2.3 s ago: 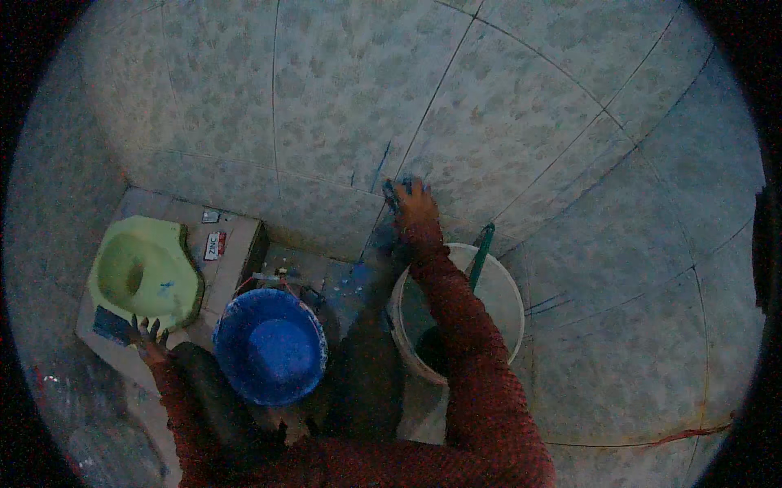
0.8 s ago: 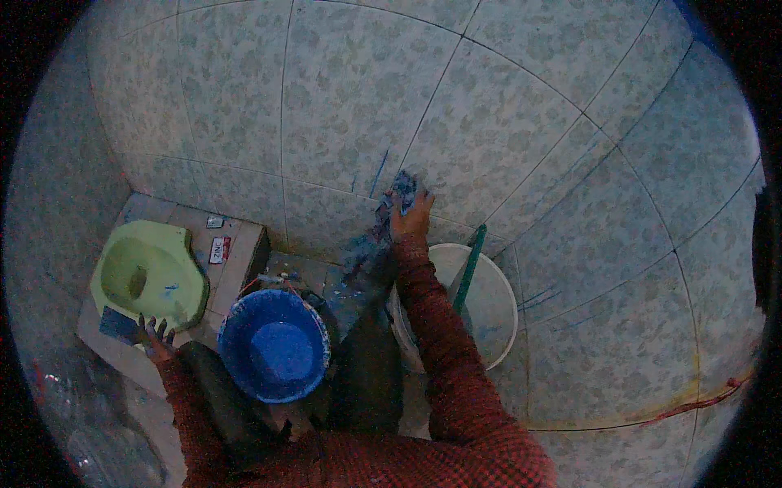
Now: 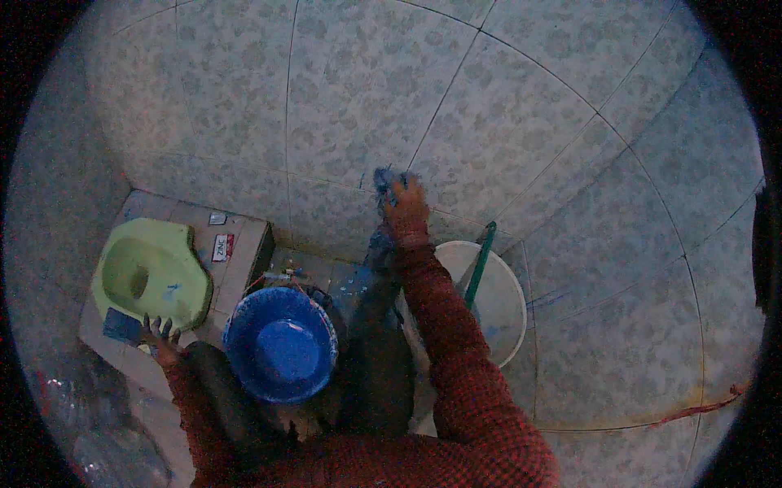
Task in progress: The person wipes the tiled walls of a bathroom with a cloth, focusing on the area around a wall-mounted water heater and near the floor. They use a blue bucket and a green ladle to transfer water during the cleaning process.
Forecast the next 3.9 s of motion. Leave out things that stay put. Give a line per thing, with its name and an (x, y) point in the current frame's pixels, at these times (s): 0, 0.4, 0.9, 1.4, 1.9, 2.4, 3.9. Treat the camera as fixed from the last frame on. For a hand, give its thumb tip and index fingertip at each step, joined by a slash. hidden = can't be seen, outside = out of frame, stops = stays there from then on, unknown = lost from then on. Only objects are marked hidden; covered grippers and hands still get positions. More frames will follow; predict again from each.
blue patterned cloth: (385, 199) (381, 199) (373, 210) (370, 213) (364, 210) (373, 212) (351, 222)
right hand: (393, 201)/(397, 180) (390, 196)/(398, 176) (384, 217)/(387, 198) (378, 220)/(380, 197) (370, 216)/(367, 193) (382, 215)/(384, 192) (383, 195)/(403, 207)

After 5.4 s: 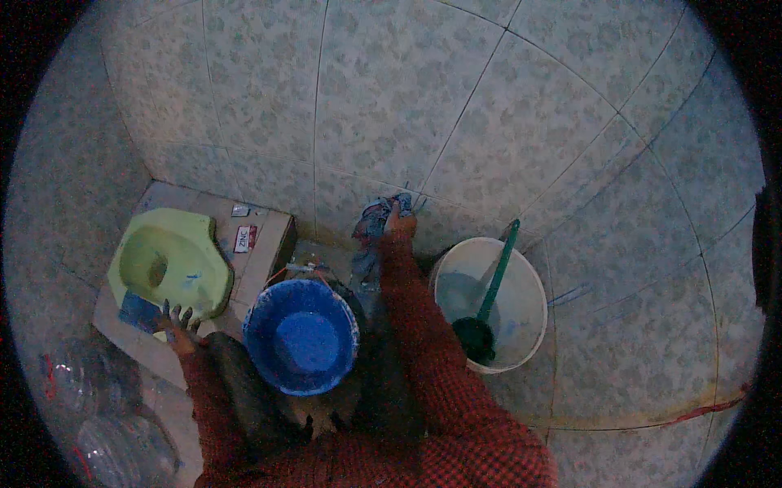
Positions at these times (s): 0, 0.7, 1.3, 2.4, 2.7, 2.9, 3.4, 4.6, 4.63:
blue patterned cloth: (376, 220) (377, 220) (374, 216) (392, 216) (390, 230) (387, 216) (380, 223) (382, 229) (381, 229)
paintbrush with blue bristles: (147, 316) (147, 314) (146, 313) (148, 312) (151, 310) (147, 311) (155, 296) (149, 313) (148, 314)
right hand: (398, 202)/(412, 217) (396, 198)/(403, 205) (396, 190)/(401, 197) (419, 201)/(422, 212) (417, 212)/(416, 220) (414, 202)/(417, 210) (415, 208)/(413, 220) (410, 220)/(416, 228) (412, 221)/(419, 228)

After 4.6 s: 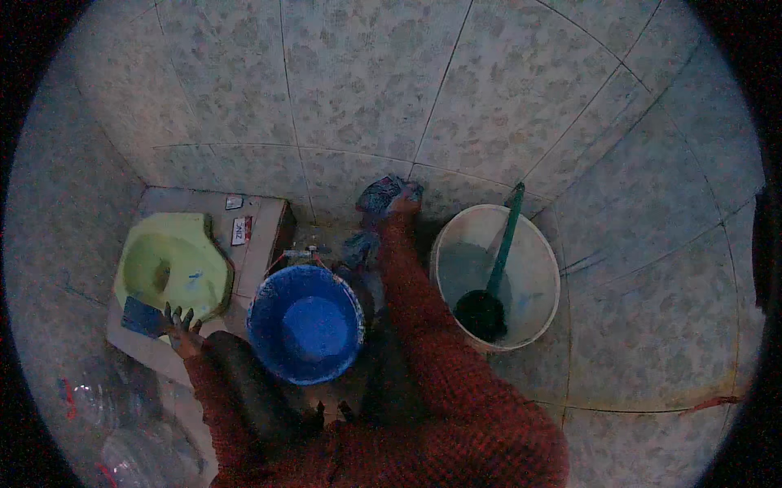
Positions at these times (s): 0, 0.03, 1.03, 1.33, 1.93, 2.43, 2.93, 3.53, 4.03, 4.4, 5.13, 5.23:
blue patterned cloth: (378, 203) (376, 203) (369, 200) (374, 201) (376, 211) (371, 211) (305, 212) (275, 242) (238, 242) (266, 247) (246, 251) (227, 251)
paintbrush with blue bristles: (150, 321) (150, 322) (149, 321) (151, 316) (147, 322) (149, 314) (169, 277) (229, 256) (167, 249) (188, 239) (171, 254) (158, 260)
left hand: (173, 318)/(165, 309) (173, 317)/(165, 308) (172, 314)/(165, 304) (173, 312)/(167, 302) (167, 316)/(163, 305) (171, 309)/(165, 300) (199, 282)/(197, 266) (266, 272)/(263, 263) (223, 263)/(218, 249) (229, 253)/(236, 244) (212, 264)/(211, 248) (206, 263)/(198, 251)
right hand: (405, 190)/(413, 198) (407, 191)/(416, 198) (393, 173)/(402, 178) (400, 180)/(407, 186) (389, 184)/(391, 193) (387, 189)/(390, 199) (320, 179)/(325, 180) (293, 257)/(301, 227) (471, 343)/(480, 320) (476, 344)/(474, 327) (479, 346)/(481, 328) (481, 346)/(482, 328)

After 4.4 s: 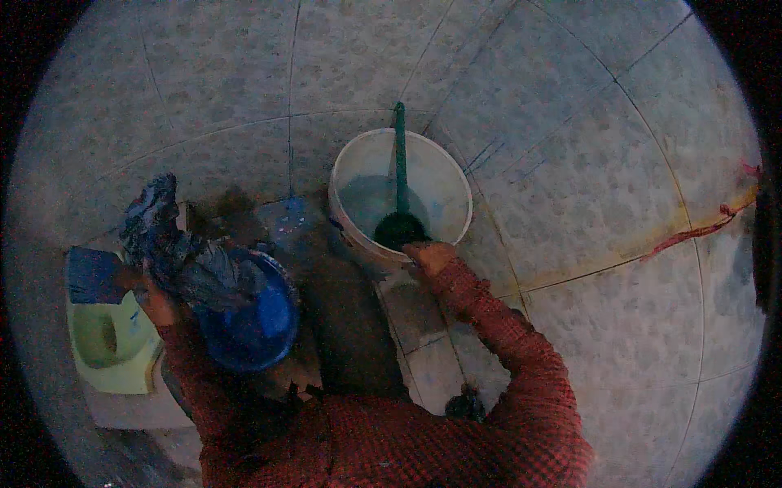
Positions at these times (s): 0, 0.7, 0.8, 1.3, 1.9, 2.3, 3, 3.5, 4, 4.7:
blue patterned cloth: (178, 250) (160, 261) (142, 268) (126, 299) (80, 341) (99, 427) (139, 444) (140, 469) (145, 468) (95, 398)
paintbrush with blue bristles: (108, 277) (96, 298) (87, 310) (78, 349) (60, 417) hidden outside outside outside hidden
blue paint bucket: (248, 312) (248, 312) (248, 312) (248, 312) (248, 312) (256, 302) (228, 302) (164, 228) (136, 227) (135, 217)
white plastic bucket: (401, 198) (397, 194) (400, 195) (407, 218) (399, 264) stops
left hand: (147, 271)/(152, 260) (133, 288)/(128, 274) (128, 290)/(118, 282) (101, 329)/(99, 311) (67, 371)/(66, 356) (87, 452)/(78, 431) (138, 479)/(131, 464) outside outside/(142, 485) (100, 448)/(85, 417)
right hand: (414, 265)/(405, 248) (418, 266)/(412, 247) (421, 265)/(414, 247) (436, 290)/(429, 277) (316, 248)/(301, 225) (242, 244)/(239, 225) (196, 254)/(213, 228) (120, 159)/(134, 144) (89, 161)/(103, 146) (113, 293)/(100, 278)

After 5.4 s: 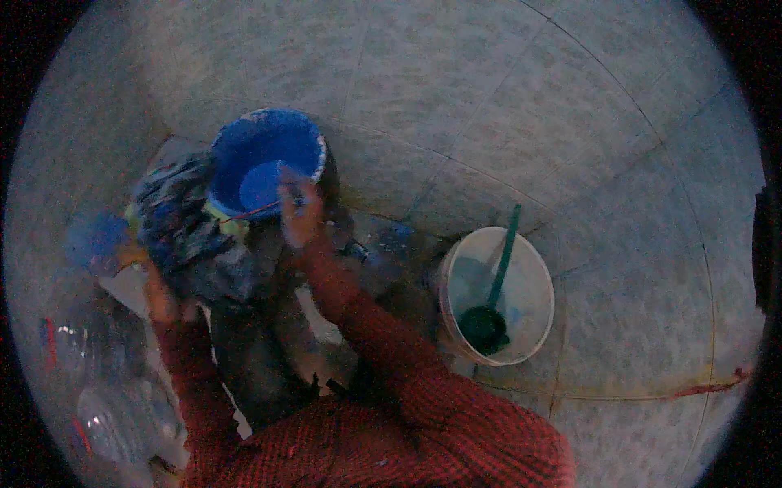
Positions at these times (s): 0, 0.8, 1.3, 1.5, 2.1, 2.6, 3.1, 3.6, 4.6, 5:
blue patterned cloth: (189, 229) (406, 224) (445, 222) (477, 189) (475, 189) (453, 124) (433, 143) (417, 182) (405, 198) (405, 203)
paintbrush with blue bristles: (109, 246) (354, 147) outside outside outside outside outside outside outside outside
left hand: (151, 257)/(169, 229) (350, 180)/(348, 171) outside outside outside outside outside outside outside outside
right hand: (284, 188)/(285, 171) (417, 228)/(426, 214) (473, 214)/(469, 198) (500, 168)/(520, 155) (492, 170)/(511, 157) (445, 135)/(473, 127) (424, 155)/(450, 148) (419, 182)/(439, 184) (405, 198)/(418, 202) (412, 200)/(424, 204)

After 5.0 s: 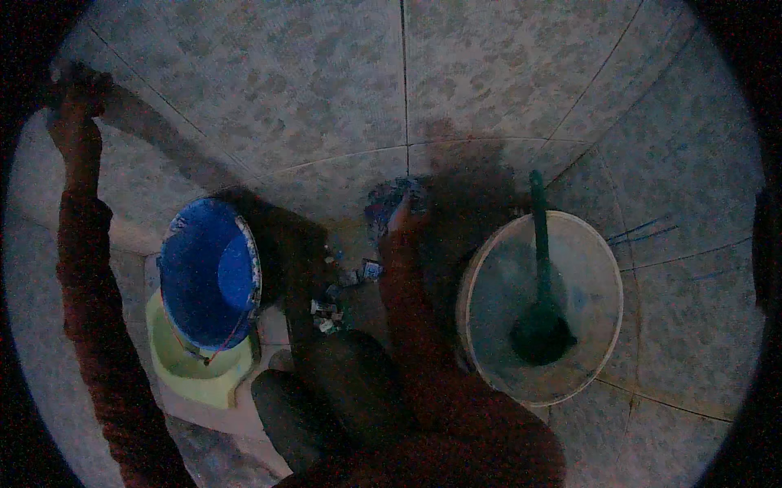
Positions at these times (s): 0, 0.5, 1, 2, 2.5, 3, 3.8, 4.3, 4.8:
blue patterned cloth: (392, 201) (389, 208) (382, 230) (373, 219) (345, 234) (379, 246) (369, 175) outside (634, 49)
left hand: (88, 79)/(88, 65) (88, 76)/(90, 65) (84, 86)/(81, 74) (92, 69)/(87, 67) (102, 73)/(99, 65) (89, 67)/(85, 66) (101, 74)/(101, 64) (119, 68)/(118, 59) (109, 73)/(107, 63)
right hand: (398, 195)/(416, 189) (396, 202)/(411, 197) (393, 192)/(408, 188) (367, 207)/(381, 202) (344, 209)/(357, 201) (398, 208)/(409, 207) (403, 142)/(415, 141) unknown

